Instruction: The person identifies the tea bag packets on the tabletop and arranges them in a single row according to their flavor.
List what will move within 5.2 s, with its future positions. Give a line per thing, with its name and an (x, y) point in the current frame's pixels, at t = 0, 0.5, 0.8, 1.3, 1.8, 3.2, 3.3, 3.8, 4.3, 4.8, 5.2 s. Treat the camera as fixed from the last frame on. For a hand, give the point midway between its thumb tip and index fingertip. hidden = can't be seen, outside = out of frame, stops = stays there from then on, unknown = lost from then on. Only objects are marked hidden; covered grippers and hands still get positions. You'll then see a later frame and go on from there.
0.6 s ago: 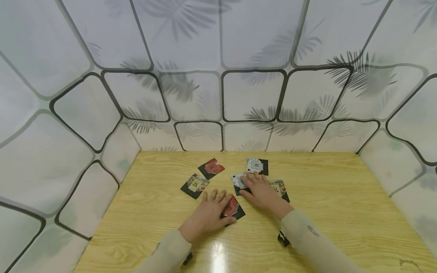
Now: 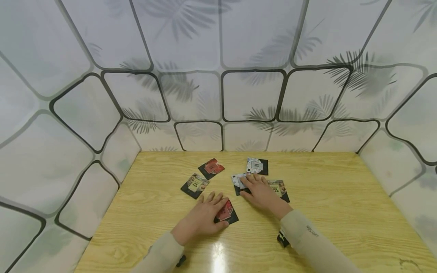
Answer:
red and black tea bag packet: (224, 212) (216, 214) (211, 215) (205, 216) (200, 217) stops
red and black tea bag packet: (211, 168) (211, 168) (211, 168) (211, 168) (211, 168) (211, 169) (210, 169) (213, 171) (223, 180) (227, 191) (227, 202)
left hand: (228, 209) (220, 212) (216, 213) (209, 214) (203, 214) stops

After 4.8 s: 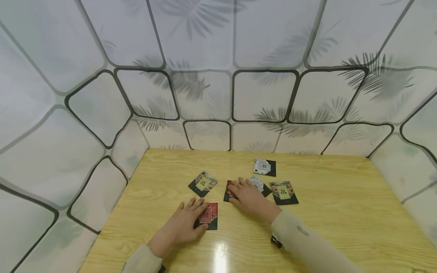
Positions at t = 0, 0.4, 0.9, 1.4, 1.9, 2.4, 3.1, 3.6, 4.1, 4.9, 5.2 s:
red and black tea bag packet: (234, 191) (235, 202) (232, 212) (232, 217) stops
white and black tea bag packet: (258, 187) (257, 191) (257, 191) (257, 191) (257, 191) (257, 191) (257, 192) (258, 195) (258, 201) (260, 211) (260, 214)
right hand: (229, 193) (229, 202) (226, 212) (226, 219) (227, 212) (256, 183) (257, 190) (256, 192) (255, 198) (254, 209) (254, 212)

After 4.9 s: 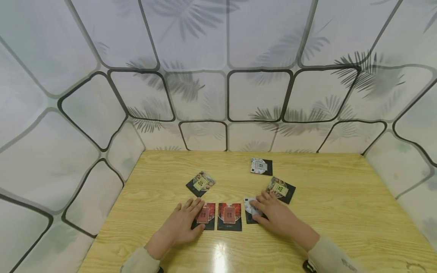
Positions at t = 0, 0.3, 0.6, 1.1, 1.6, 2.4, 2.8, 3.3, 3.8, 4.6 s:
yellow-green and black tea bag packet: (281, 190) (280, 190) (280, 190) (280, 190) (280, 190) (281, 190) (287, 185) (288, 181) (291, 183) (291, 183)
right hand: (251, 208) (251, 211) (252, 213) (252, 214) (252, 213) (272, 193) (279, 188) (276, 174) (264, 166) (260, 165)

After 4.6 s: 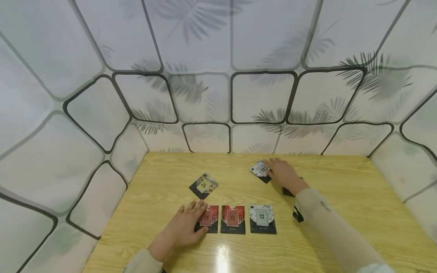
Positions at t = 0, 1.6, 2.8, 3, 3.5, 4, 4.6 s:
white and black tea bag packet: (263, 171) (274, 196) (284, 204) (285, 206) (287, 211) (288, 216) (289, 218)
right hand: (264, 167) (271, 192) (280, 202) (281, 203) (282, 209) (282, 213) (282, 216)

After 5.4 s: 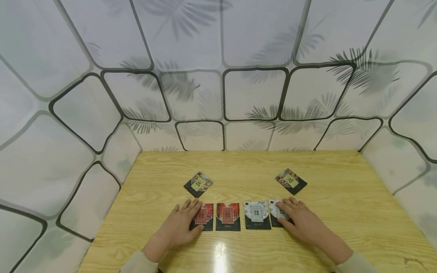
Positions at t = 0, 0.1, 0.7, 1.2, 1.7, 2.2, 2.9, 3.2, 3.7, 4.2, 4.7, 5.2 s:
yellow-green and black tea bag packet: (291, 181) (291, 181) (291, 181) (291, 181) (291, 181) (294, 184) (300, 192) (303, 195) (306, 201) (309, 206) (311, 210) (311, 211)
right hand: (276, 211) (276, 211) (284, 191) (286, 181) (289, 181) (291, 183) (297, 191) (300, 193) (302, 199) (303, 205) stops

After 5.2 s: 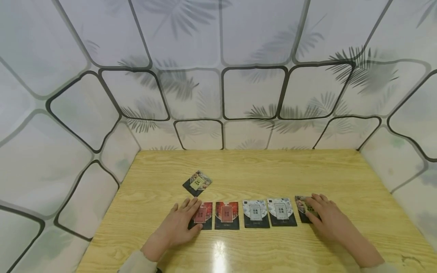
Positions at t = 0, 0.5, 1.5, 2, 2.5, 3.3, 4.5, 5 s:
yellow-green and black tea bag packet: (197, 184) (197, 184) (196, 183) (196, 184) (198, 183) (206, 182) (219, 180) (224, 180)
right hand: (303, 205) (267, 181) (199, 180) (193, 185) (196, 184) (202, 183) (215, 183) (220, 183)

